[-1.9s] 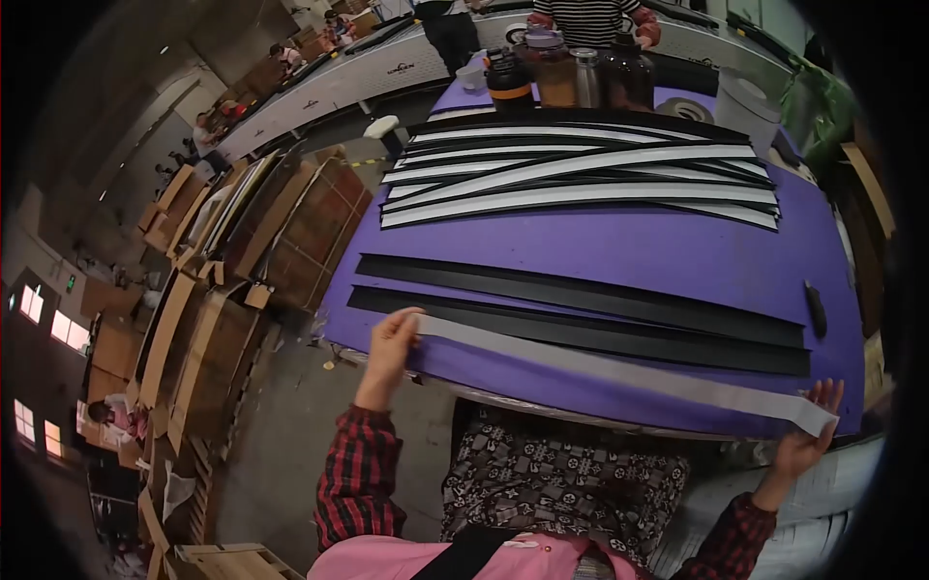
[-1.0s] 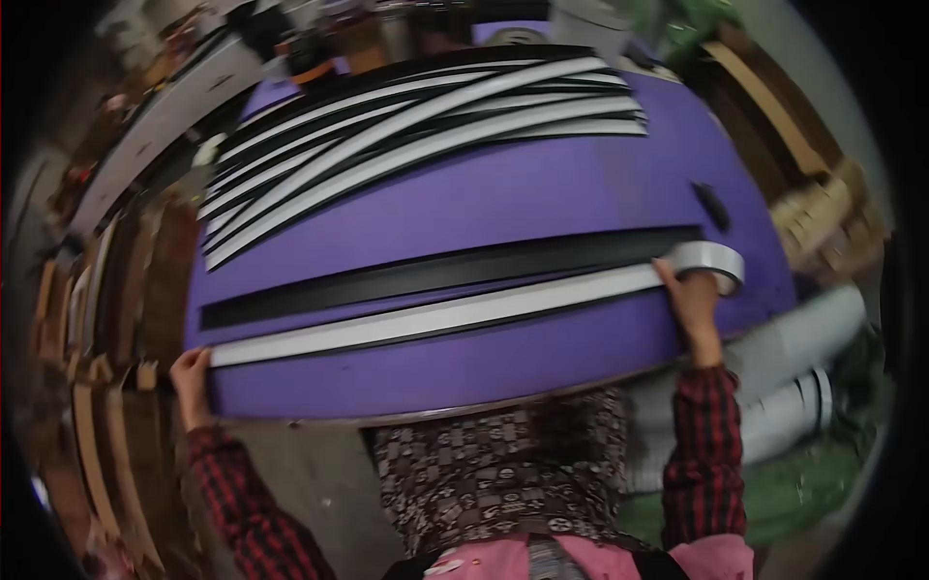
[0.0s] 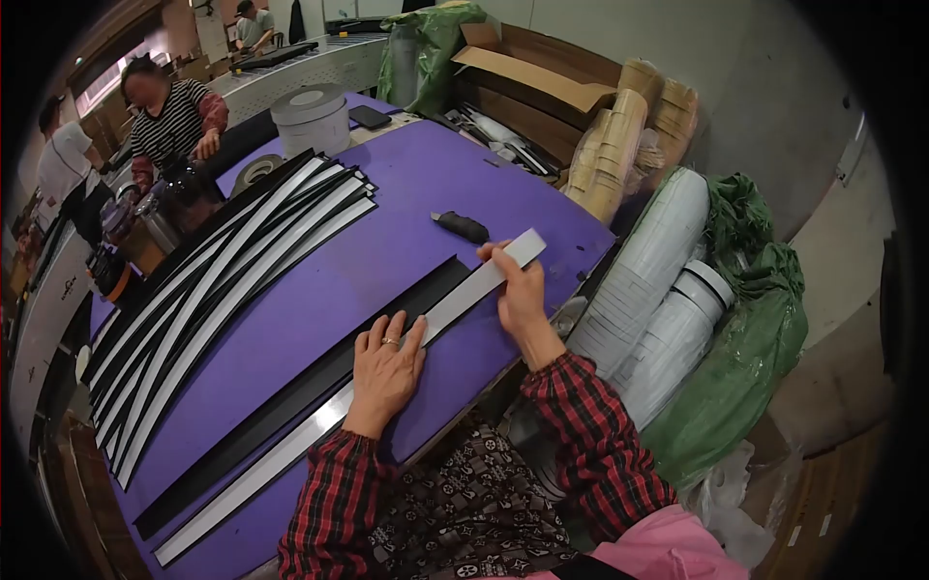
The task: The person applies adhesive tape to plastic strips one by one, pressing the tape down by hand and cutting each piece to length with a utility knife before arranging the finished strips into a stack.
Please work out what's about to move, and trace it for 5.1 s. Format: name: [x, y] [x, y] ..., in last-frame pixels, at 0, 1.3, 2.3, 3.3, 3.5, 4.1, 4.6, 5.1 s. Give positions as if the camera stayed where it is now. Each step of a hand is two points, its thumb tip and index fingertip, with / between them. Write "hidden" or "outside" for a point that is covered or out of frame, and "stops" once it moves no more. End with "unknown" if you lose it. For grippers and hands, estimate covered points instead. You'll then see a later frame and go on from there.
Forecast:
white adhesive tape roll: [520, 254] [513, 221] [513, 221] [530, 257] [509, 264] [519, 260] [474, 349] [505, 333]
black utility knife: [462, 226] [490, 240] [437, 241] stops
long black plastic strip: [340, 407] [352, 418] [328, 433] [317, 439] [263, 377] [233, 335] stops
long black plastic strip: [302, 393] [302, 393] [302, 393] [302, 393] [302, 393] [302, 393] [323, 415] [262, 470]
left hand: [422, 350]/[422, 324] [418, 349]/[418, 322] [417, 351]/[416, 323] [273, 450]/[273, 444] [203, 410]/[204, 402] [255, 395]/[253, 388] [281, 432]/[274, 419] [218, 529]/[223, 529]
right hand: [495, 251]/[497, 245] [491, 245]/[494, 223] [450, 239]/[457, 217] [494, 278]/[507, 279] [479, 288]/[492, 284] [483, 279]/[494, 276] [483, 355]/[471, 326] [533, 323]/[506, 284]

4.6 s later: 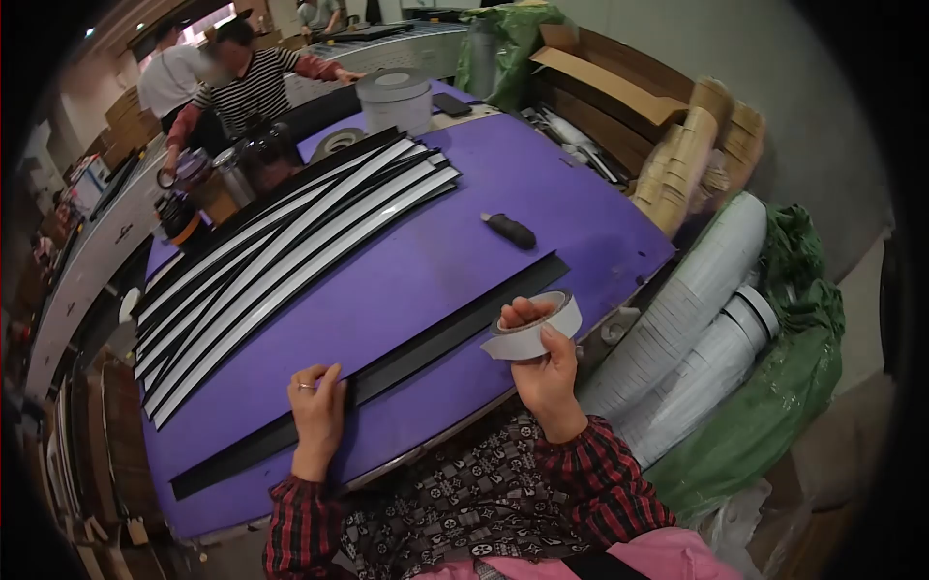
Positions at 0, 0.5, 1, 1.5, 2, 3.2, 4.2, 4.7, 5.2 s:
white adhesive tape roll: [540, 322] [567, 317] [533, 280] [528, 287] [524, 287] [601, 222] [596, 222] [596, 222] [594, 214]
black utility knife: [509, 229] [509, 229] [509, 229] [509, 229] [509, 229] [509, 229] [572, 265] [469, 226] [598, 238]
long black plastic strip: [374, 377] [310, 415] [300, 423] [346, 402] [371, 383] [383, 374] [385, 374] [378, 379] [391, 368]
left hand: [338, 381]/[334, 366] [249, 467]/[254, 468] [172, 482]/[175, 483] [174, 485]/[175, 489] [291, 406]/[286, 396] [471, 327]/[476, 304] [477, 333]/[482, 308] stops
right hand: [547, 329]/[539, 302] [593, 310]/[573, 272] [494, 297]/[504, 285] [478, 305]/[502, 291] [475, 311]/[493, 287] [562, 252]/[579, 243] [568, 271]/[580, 269] [461, 228]/[472, 216] [562, 224]/[578, 228]

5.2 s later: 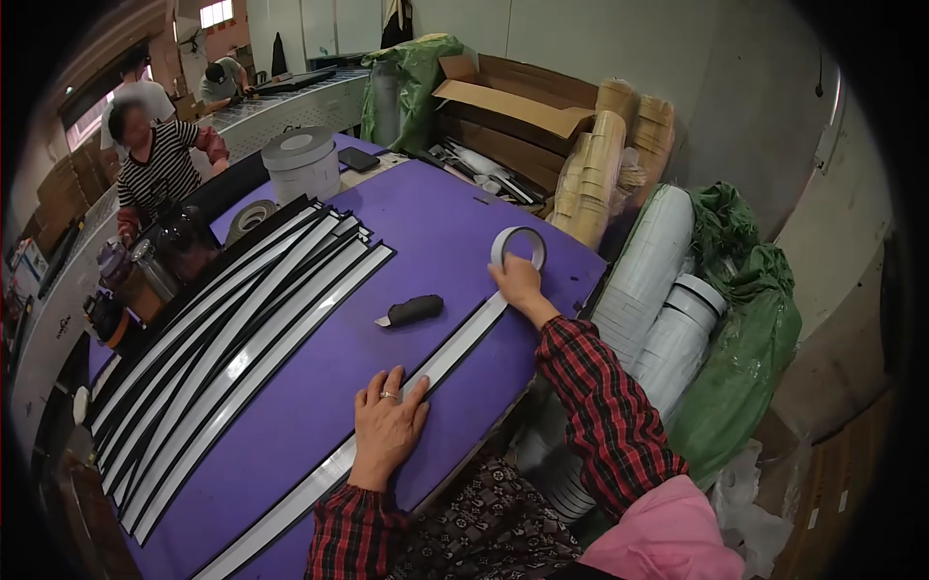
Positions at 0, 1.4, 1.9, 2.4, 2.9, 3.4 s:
white adhesive tape roll: [518, 251] [456, 244] stops
long black plastic strip: [348, 454] [250, 421] stops
pile of taped plastic strips: [218, 341] [218, 341] [218, 341] [228, 363] [233, 350] [225, 382]
left hand: [423, 405]/[423, 380] [217, 342]/[211, 338] [167, 313]/[168, 328] [161, 321]/[160, 318] [167, 312]/[172, 319] [173, 346]/[176, 355]
right hand: [488, 269]/[505, 268] [369, 348]/[363, 332] [316, 392]/[304, 384] stops

